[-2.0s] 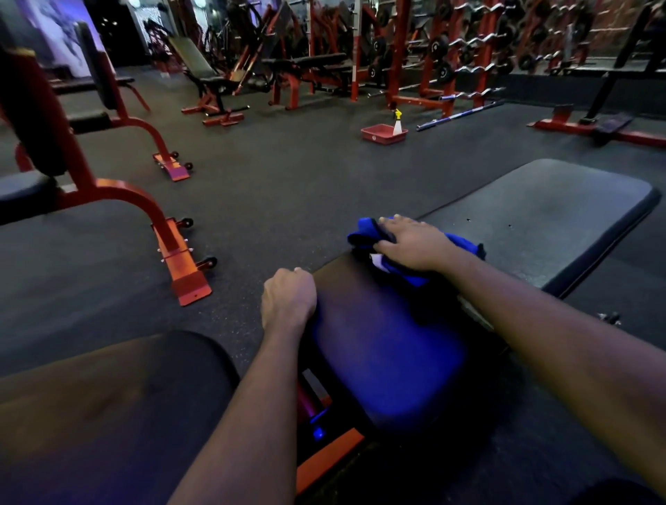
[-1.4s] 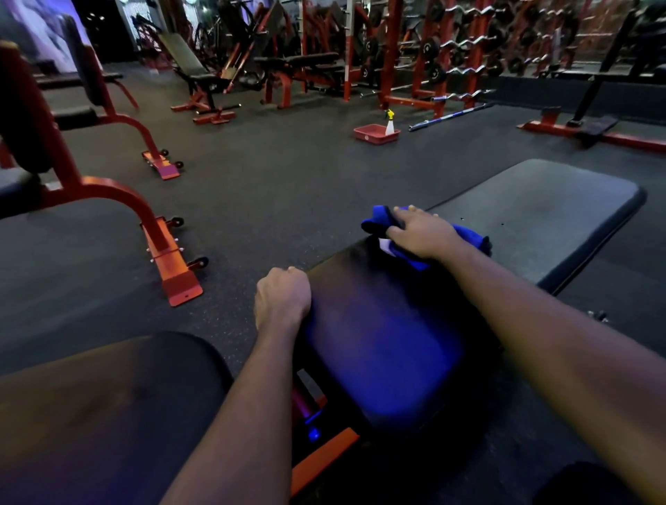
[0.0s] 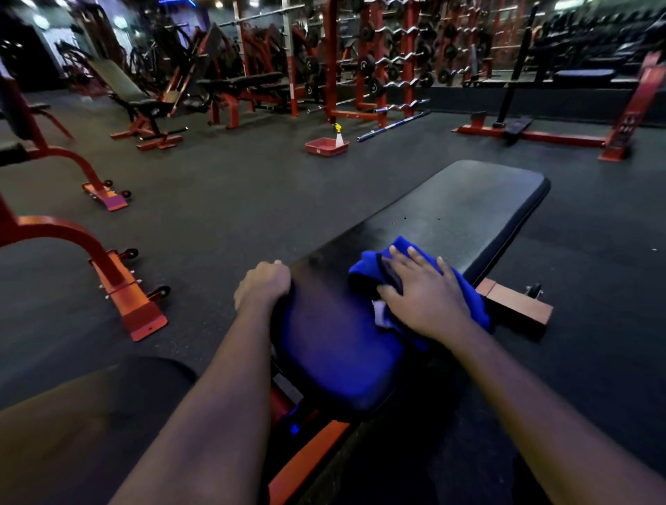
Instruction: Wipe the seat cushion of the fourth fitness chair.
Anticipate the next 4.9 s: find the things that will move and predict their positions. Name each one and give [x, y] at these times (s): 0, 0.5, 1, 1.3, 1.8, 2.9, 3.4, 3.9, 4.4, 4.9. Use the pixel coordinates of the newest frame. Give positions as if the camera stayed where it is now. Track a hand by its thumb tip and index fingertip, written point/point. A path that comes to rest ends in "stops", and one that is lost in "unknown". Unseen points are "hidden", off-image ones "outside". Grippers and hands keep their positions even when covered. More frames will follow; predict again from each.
blue cleaning cloth: [414, 294] [417, 286] [423, 250] [437, 260] [413, 221] [427, 249] [458, 245] [465, 234] [471, 235] [470, 224]
left hand: [275, 261]/[263, 275] [271, 275]/[268, 288] [278, 270]/[268, 277] [306, 244]/[296, 253] [303, 248]/[303, 257] [305, 250]/[306, 260] [308, 245]/[304, 255] [350, 219]/[333, 229] [351, 221]/[335, 232] [349, 221]/[331, 234]
right hand: [382, 284]/[383, 253] [387, 276]/[387, 246] [398, 242]/[395, 219] [409, 254]/[398, 224] [390, 214]/[390, 197] [404, 247]/[390, 220] [438, 235]/[438, 209] [446, 222]/[449, 204] [449, 227]/[451, 206] [449, 214]/[444, 193]

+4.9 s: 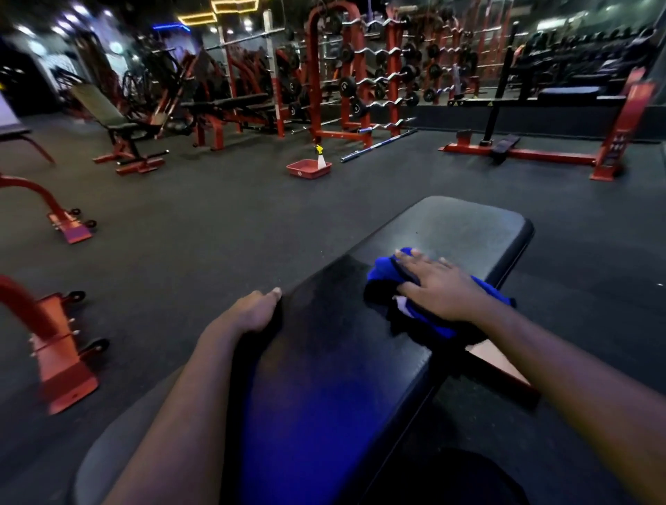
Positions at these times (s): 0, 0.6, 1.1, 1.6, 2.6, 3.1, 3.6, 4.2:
blue cleaning cloth: [429, 294] [378, 263] [388, 255] [403, 253] [465, 274] [476, 259] [462, 271] [429, 252]
left hand: [277, 288]/[260, 301] [275, 289]/[262, 304] [276, 290]/[264, 303] [276, 293]/[262, 306] [277, 288]/[260, 298] [327, 250]/[311, 263] [342, 246]/[325, 259] [340, 250]/[325, 261]
right hand: [402, 282]/[397, 252] [346, 262]/[339, 240] [358, 253]/[352, 234] [373, 249]/[367, 229] [436, 265]/[439, 241] [452, 250]/[455, 230] [429, 262]/[422, 233] [400, 252]/[388, 225]

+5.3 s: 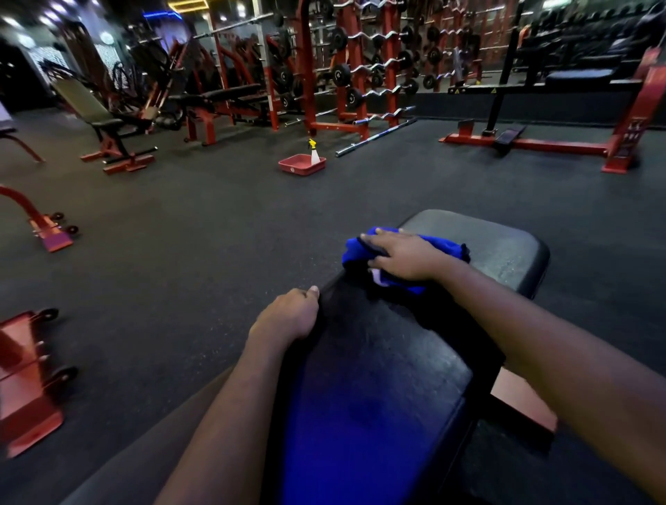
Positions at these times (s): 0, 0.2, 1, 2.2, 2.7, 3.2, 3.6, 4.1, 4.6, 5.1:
blue cleaning cloth: [403, 258] [411, 252] [433, 222] [473, 223] [505, 238] [492, 267] [482, 254] [495, 314] [488, 285] [453, 361]
left hand: [312, 288]/[303, 300] [314, 289]/[304, 302] [342, 266]/[330, 278] [333, 270]/[329, 284] [335, 267]/[331, 281] [333, 270]/[328, 280] [333, 271]/[331, 281] [349, 270]/[367, 242] [448, 208]/[437, 199] [414, 277]/[412, 264]
right hand: [374, 261]/[366, 234] [384, 249]/[379, 223] [411, 219]/[412, 209] [451, 219]/[455, 211] [485, 230]/[488, 225] [463, 260]/[459, 232] [454, 248]/[449, 225] [474, 290]/[463, 273] [640, 178]/[540, 206] [481, 305]/[534, 280]

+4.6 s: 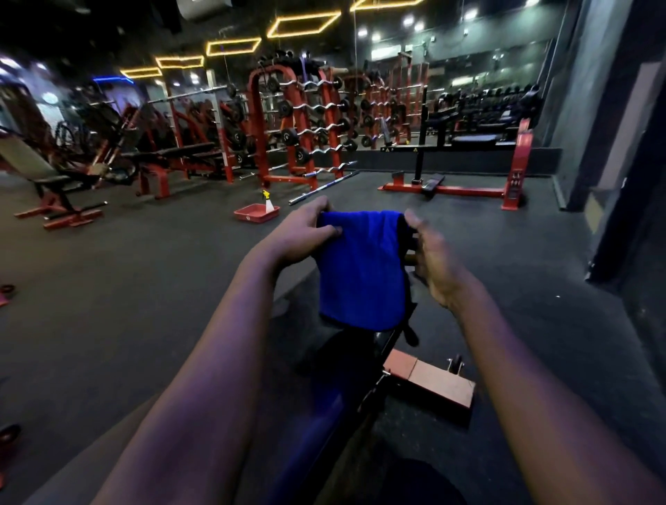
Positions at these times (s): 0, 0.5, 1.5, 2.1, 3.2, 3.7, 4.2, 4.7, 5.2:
blue cleaning cloth: [363, 270] [362, 332] [406, 267] [382, 256] [380, 299] [397, 312] [399, 306] [401, 302] [403, 291]
left hand: [337, 229]/[332, 225] [333, 278]/[332, 271] [282, 289]/[277, 299] [283, 290]/[281, 303] [281, 290]/[274, 300] [281, 290]/[272, 298] [280, 290]/[272, 298] [281, 290]/[274, 299] [315, 258]/[311, 273]
right hand: [405, 208]/[388, 226] [373, 290]/[405, 273] [394, 254]/[403, 243] [364, 244]/[364, 245] [366, 281]/[363, 269] [401, 286]/[428, 281] [413, 281]/[438, 282] [414, 275]/[438, 274] [404, 268]/[435, 263]

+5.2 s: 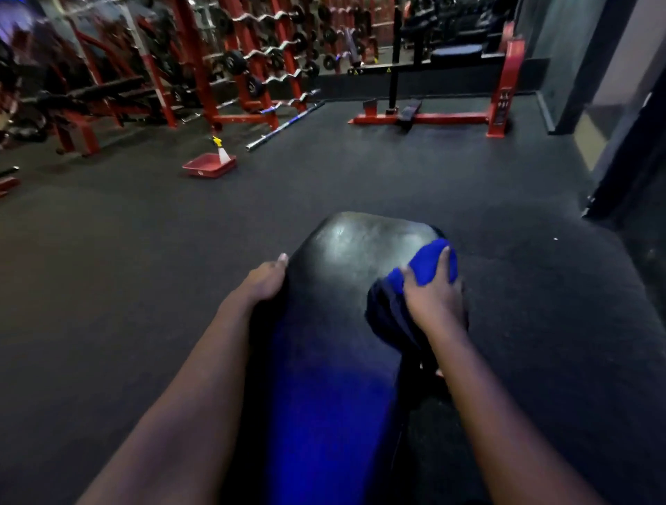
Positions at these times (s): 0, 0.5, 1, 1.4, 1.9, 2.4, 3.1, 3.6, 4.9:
blue cleaning cloth: [410, 295] [414, 290] [422, 263] [415, 250] [405, 241] [379, 237] [346, 232] [347, 231] [305, 262]
left hand: [281, 256]/[279, 272] [284, 260]/[276, 277] [284, 259]/[275, 277] [285, 259]/[278, 276] [285, 256]/[279, 277] [285, 257]/[280, 275] [285, 254]/[285, 276] [285, 255]/[289, 274] [215, 337]/[218, 359]
right hand: [411, 265]/[451, 250] [428, 258]/[455, 244] [430, 227]/[438, 224] [406, 217]/[405, 224] [389, 211]/[391, 219] [362, 205]/[367, 216] [329, 207]/[332, 217] [317, 215]/[319, 223] [263, 272]/[270, 279]

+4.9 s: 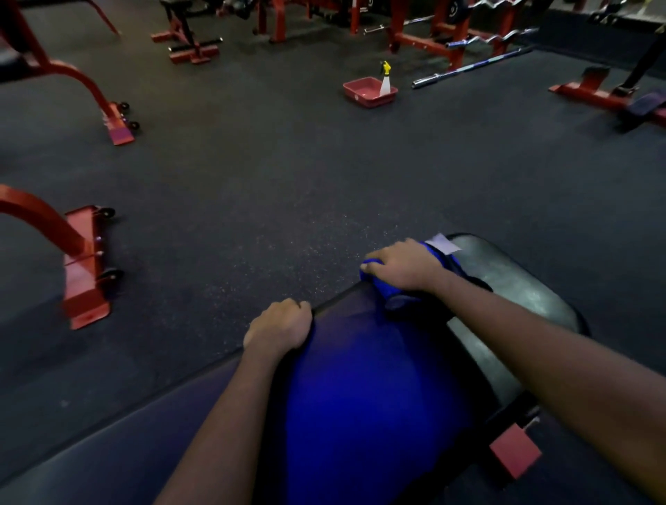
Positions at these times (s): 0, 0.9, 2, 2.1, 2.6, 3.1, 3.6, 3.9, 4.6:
blue cleaning cloth: [411, 275] [356, 305] [296, 347] [303, 340] [241, 375] [241, 371] [194, 396] [139, 426] outside
left hand: [301, 303]/[296, 317] [222, 340]/[212, 349] [154, 376]/[156, 390] [151, 377]/[154, 392] [70, 419]/[82, 428] [36, 440]/[57, 454] [17, 450]/[44, 459] outside outside
right hand: [368, 264]/[370, 270] [312, 290]/[316, 292] [245, 327]/[262, 330] [251, 325]/[266, 329] [180, 357]/[200, 360] [183, 355]/[203, 358] [118, 390]/[146, 389] [61, 422]/[96, 419] outside

